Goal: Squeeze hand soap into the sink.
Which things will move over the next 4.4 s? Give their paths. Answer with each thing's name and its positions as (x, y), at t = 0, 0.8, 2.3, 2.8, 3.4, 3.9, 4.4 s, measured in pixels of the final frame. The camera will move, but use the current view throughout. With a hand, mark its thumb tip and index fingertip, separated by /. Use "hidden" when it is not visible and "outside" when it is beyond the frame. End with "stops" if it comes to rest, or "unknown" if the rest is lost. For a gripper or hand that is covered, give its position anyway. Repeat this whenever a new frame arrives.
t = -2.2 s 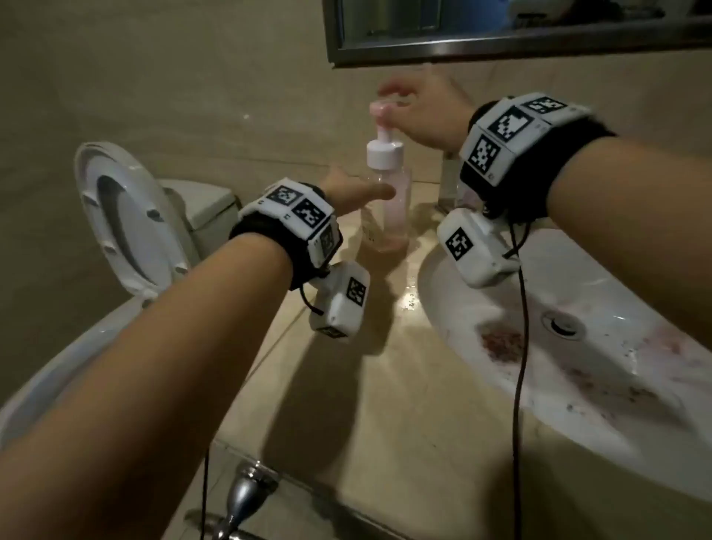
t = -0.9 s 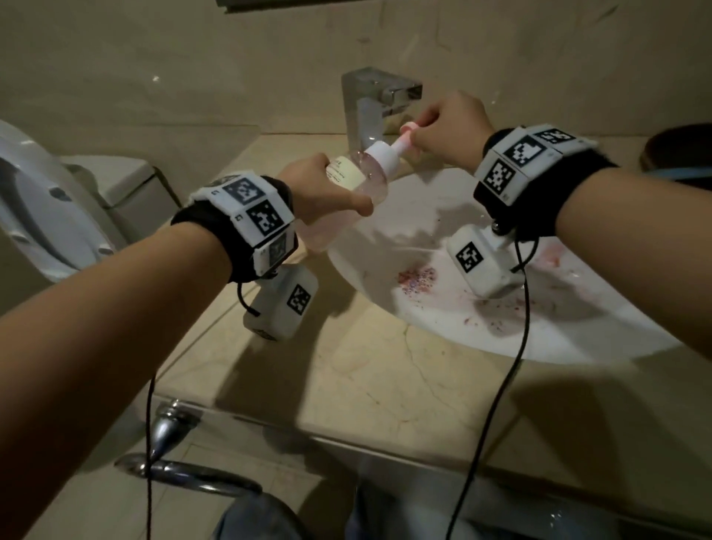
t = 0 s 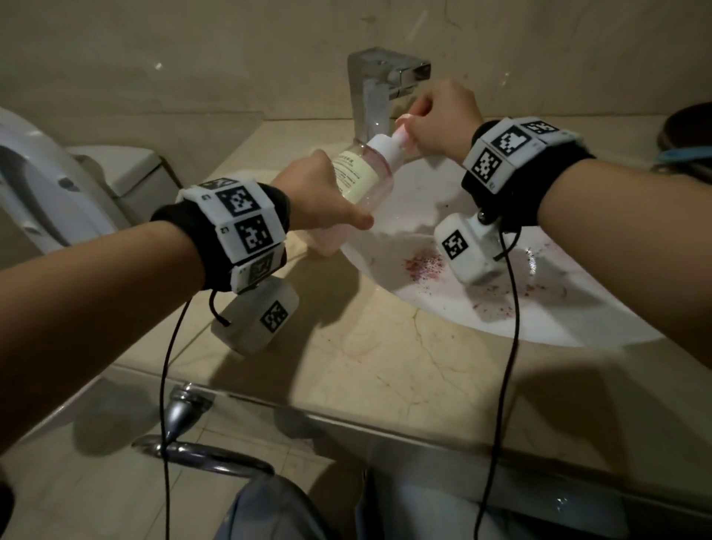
pink pump soap bottle: (358, 178) (416, 184) (620, 161) (603, 152) (659, 160) (658, 146) (539, 150)
left hand: (374, 216)/(336, 180) (420, 227)/(388, 184) (630, 202)/(570, 170) (615, 184)/(565, 153) (665, 195)/(611, 161) (641, 195)/(606, 128) (542, 204)/(502, 141)
right hand: (408, 117)/(404, 129) (478, 118)/(483, 124) (672, 106)/(658, 123) (659, 99)/(653, 92) (706, 132)/(698, 141) outside (620, 109)/(593, 127)

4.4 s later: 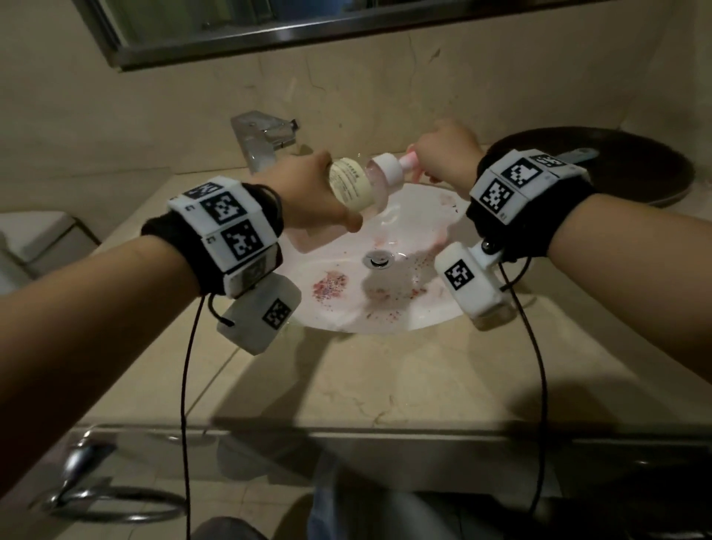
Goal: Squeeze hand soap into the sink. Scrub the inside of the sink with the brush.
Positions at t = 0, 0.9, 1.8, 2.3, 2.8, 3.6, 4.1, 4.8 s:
pink pump soap bottle: (354, 187) (163, 175) (188, 169) (189, 178) stops
blue scrub brush: (570, 157) (570, 157) (570, 157) (570, 157) (570, 157) (549, 159) (500, 95) (348, 233)
left hand: (367, 226)/(340, 181) (191, 186)/(183, 178) (217, 191)/(191, 190) (240, 223)/(231, 226) (240, 236)/(226, 236) (243, 239)/(240, 244) (244, 239)/(237, 242) (238, 235)/(229, 235)
right hand: (417, 151)/(404, 164) (208, 181)/(190, 174) (250, 187)/(240, 179) (325, 194)/(312, 192) (441, 163)/(439, 169) (492, 169)/(500, 166) (455, 120)/(456, 99) (363, 194)/(360, 200)

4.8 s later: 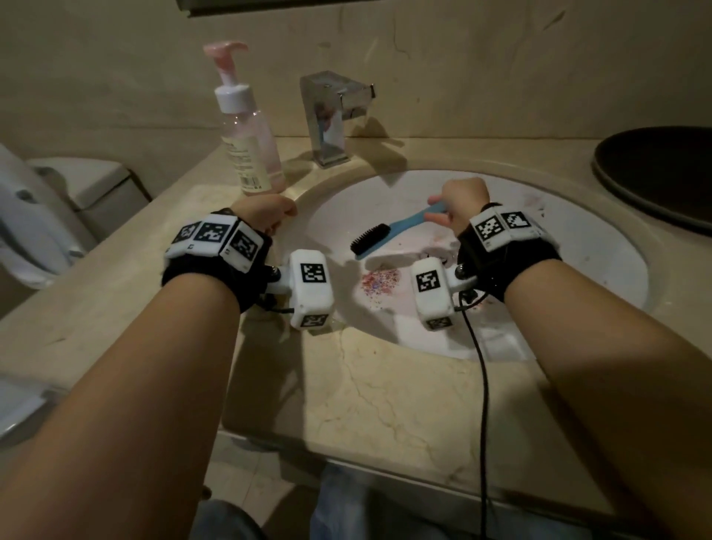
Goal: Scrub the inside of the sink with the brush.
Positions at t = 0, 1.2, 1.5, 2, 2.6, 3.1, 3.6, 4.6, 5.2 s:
blue scrub brush: (407, 223) (404, 242) (401, 251) (388, 265) (396, 255) (408, 237) (422, 227) (390, 198) (475, 206)
left hand: (294, 211)/(285, 210) (279, 217)/(293, 227) stops
right hand: (439, 181)/(432, 187) (418, 234)/(419, 235) (420, 247)/(428, 250) (413, 256)/(405, 256) (400, 264)/(406, 261) (427, 250)/(419, 240) (446, 223)/(440, 221) (413, 174)/(401, 177) (500, 182)/(500, 187)

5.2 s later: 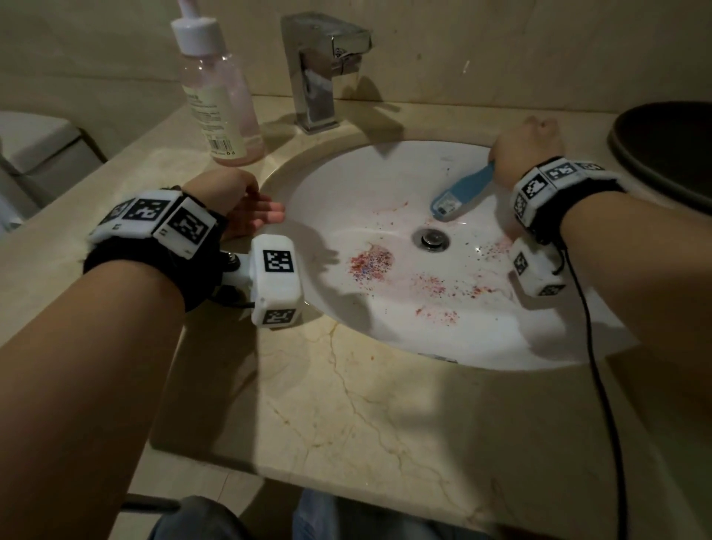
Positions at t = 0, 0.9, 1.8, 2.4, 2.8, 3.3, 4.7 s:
blue scrub brush: (474, 185) (485, 160) (474, 199) (462, 213) (423, 221) (414, 233) (419, 259)
right hand: (507, 157)/(505, 163) (523, 156)/(515, 155) (509, 188)/(511, 189) (486, 214)/(495, 216) (441, 237)/(446, 236) (436, 235)/(444, 240) (434, 260)/(454, 257)

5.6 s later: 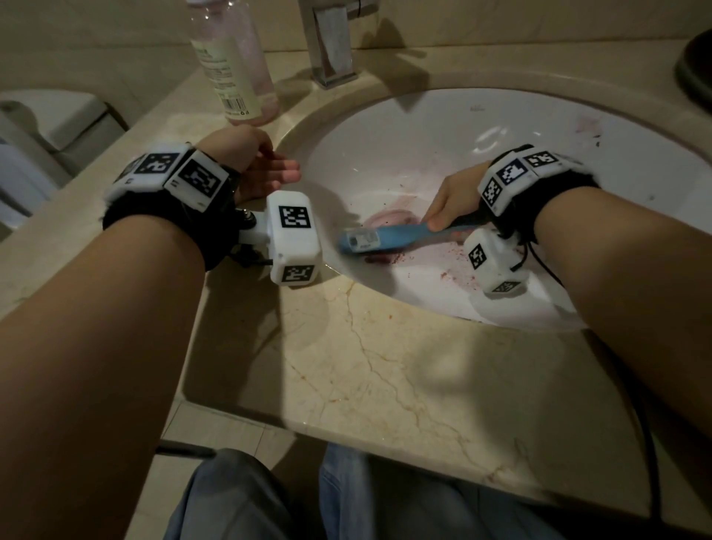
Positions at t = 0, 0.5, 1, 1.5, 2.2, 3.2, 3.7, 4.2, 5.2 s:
blue scrub brush: (407, 234) (436, 209) (426, 245) (396, 228) (406, 202) (436, 240) (449, 254) (441, 257) (416, 256)
right hand: (431, 229)/(422, 221) (456, 210)/(477, 212) (441, 252)/(460, 236) (423, 219)/(415, 219) (427, 197)/(424, 200) (461, 229)/(474, 234) (469, 239)/(461, 243) (469, 239)/(463, 242) (439, 243)/(441, 253)

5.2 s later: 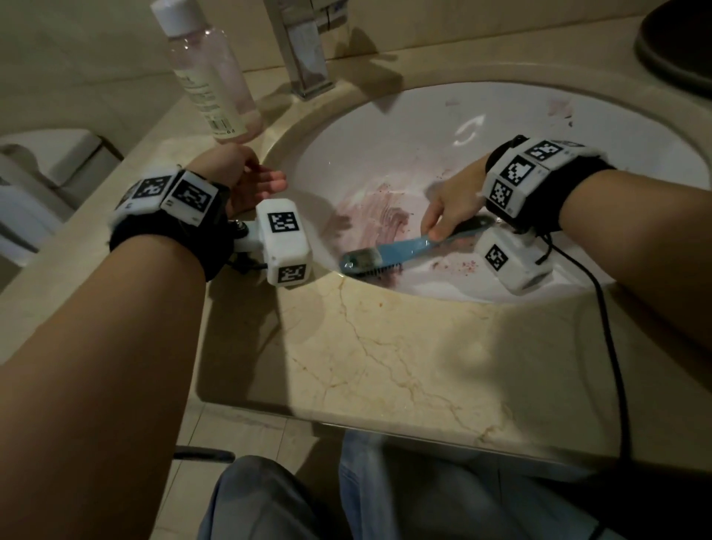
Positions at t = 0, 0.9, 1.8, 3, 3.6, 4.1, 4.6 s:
blue scrub brush: (407, 249) (437, 245) (383, 243) (446, 239) (446, 210) (464, 196) (456, 215)
right hand: (428, 235)/(431, 244) (460, 224)/(447, 228) (408, 226)/(393, 231) (468, 213)/(454, 211) (471, 194)/(468, 195) (485, 189)/(488, 188) (477, 201)/(480, 210)

